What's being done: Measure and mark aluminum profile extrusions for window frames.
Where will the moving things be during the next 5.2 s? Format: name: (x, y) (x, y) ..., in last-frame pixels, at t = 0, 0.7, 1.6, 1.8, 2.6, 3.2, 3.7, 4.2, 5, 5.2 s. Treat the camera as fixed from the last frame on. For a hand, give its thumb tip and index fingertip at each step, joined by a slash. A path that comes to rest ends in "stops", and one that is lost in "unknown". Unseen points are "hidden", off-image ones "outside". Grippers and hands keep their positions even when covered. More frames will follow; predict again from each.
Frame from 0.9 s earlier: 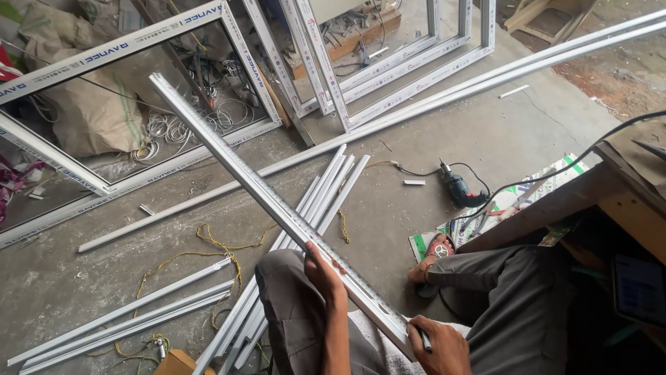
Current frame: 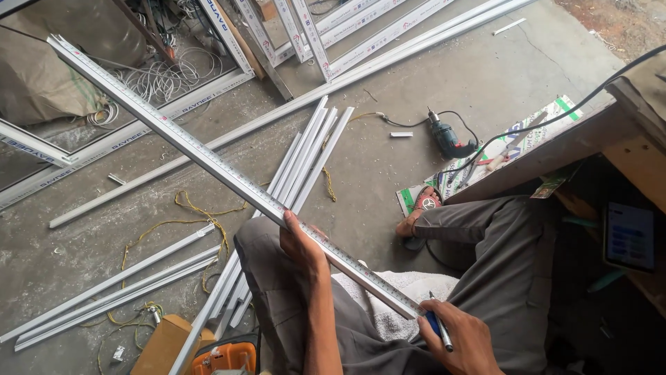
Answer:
long white aluminum profile: (233, 183) (247, 191) (251, 185) stops
steel tape measure with blue case: (243, 179) (257, 188) (262, 184) stops
silver marker pen: (441, 325) (452, 337) (471, 371) (468, 369) (463, 363) (459, 359) (458, 359) (453, 356) stops
right hand: (421, 320)/(422, 305) (430, 333)/(430, 332) (466, 355)/(454, 333) (455, 349)/(446, 336) (442, 341)/(442, 327) (436, 339)/(436, 326) (434, 341)/(434, 329) (428, 340)/(428, 327) stops

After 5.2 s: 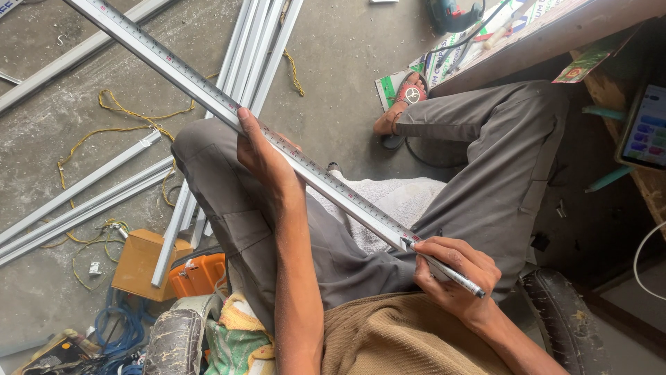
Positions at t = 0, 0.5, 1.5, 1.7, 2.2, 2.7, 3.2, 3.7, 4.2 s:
long white aluminum profile: (188, 85) (187, 86) (187, 86) (188, 86) (190, 87) (190, 87) (192, 87) (192, 85) (209, 90)
steel tape measure with blue case: (200, 82) (199, 83) (198, 82) (199, 83) (201, 84) (201, 84) (203, 84) (203, 83) (218, 89)
silver marker pen: (446, 270) (446, 271) (451, 272) (451, 272) (451, 273) (452, 273) (452, 272) (455, 271) (450, 243)
left hand: (238, 113)/(268, 133) (237, 113)/(268, 134) (236, 113)/(268, 134) (237, 113)/(268, 134) (238, 113)/(269, 135) (238, 113)/(269, 136) (238, 113)/(269, 137) (240, 112)/(270, 135) (256, 117)/(278, 119)

